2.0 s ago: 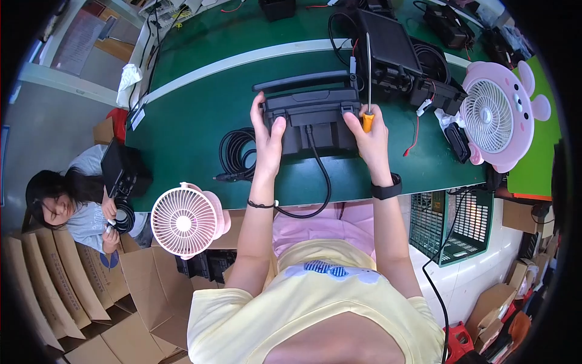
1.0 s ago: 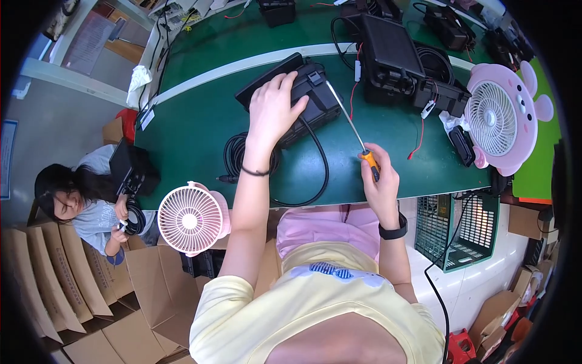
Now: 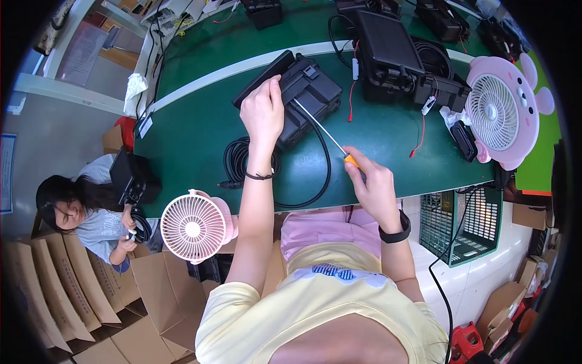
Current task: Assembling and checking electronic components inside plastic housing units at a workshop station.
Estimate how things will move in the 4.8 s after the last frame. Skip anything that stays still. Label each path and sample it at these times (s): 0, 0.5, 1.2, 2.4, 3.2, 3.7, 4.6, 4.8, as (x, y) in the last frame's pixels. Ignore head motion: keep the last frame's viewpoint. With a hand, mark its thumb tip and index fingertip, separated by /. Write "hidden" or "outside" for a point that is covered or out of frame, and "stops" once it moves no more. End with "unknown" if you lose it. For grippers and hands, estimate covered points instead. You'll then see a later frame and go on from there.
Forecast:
black plastic housing with solar panel lid: (293, 100) (291, 100) (290, 101) (306, 135) (251, 96) (186, 92) stops
orange-handled screwdriver: (335, 142) (326, 149) (326, 152) (425, 140) (393, 136) (391, 146) (388, 150) (392, 146)
black plastic housing with solar panel lid: (263, 13) (263, 13) (263, 13) (263, 13) (263, 13) (263, 13) (255, 16) (288, 77)
left hand: (273, 80)/(277, 80) (268, 82)/(273, 81) (269, 83)/(274, 82) (299, 148)/(302, 142) (295, 120)/(298, 103) (251, 67)/(249, 59) (261, 61)/(263, 54) (323, 144)/(333, 125)
right hand: (351, 162)/(349, 147) (343, 174)/(341, 155) (345, 180)/(334, 161) (391, 156)/(401, 150) (372, 155)/(378, 155) (371, 162)/(375, 161) stops

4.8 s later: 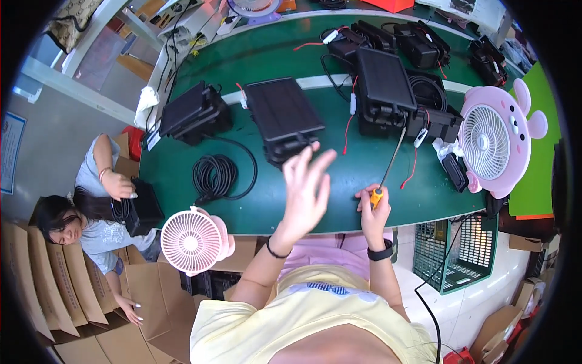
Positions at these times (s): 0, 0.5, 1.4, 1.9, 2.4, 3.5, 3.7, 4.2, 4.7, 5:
orange-handled screwdriver: (385, 177) (389, 172) (381, 189) (390, 200) (388, 187) (391, 182) (391, 188) (403, 156) (406, 138) (404, 158)
black plastic housing with solar panel lid: (284, 120) (310, 155) (307, 189) (316, 183) stops
coiled black cable: hidden hidden (314, 200) (249, 164) stops
left hand: (318, 174)/(327, 158) (284, 168)/(311, 149) (329, 219)/(322, 180) (242, 172)/(218, 159) (284, 229)/(296, 227) (295, 191)/(294, 178) (299, 187)/(296, 185) (317, 223)/(347, 203) (324, 223)/(353, 212) (335, 208)/(346, 183)
right hand: (364, 190)/(367, 189) (367, 190)/(370, 187) (353, 209)/(365, 203) (356, 214)/(369, 212) (358, 203)/(370, 201) (358, 202)/(371, 198) (358, 209)/(369, 205) (374, 172)/(385, 174) (369, 156)/(384, 157) (364, 175)/(378, 179)

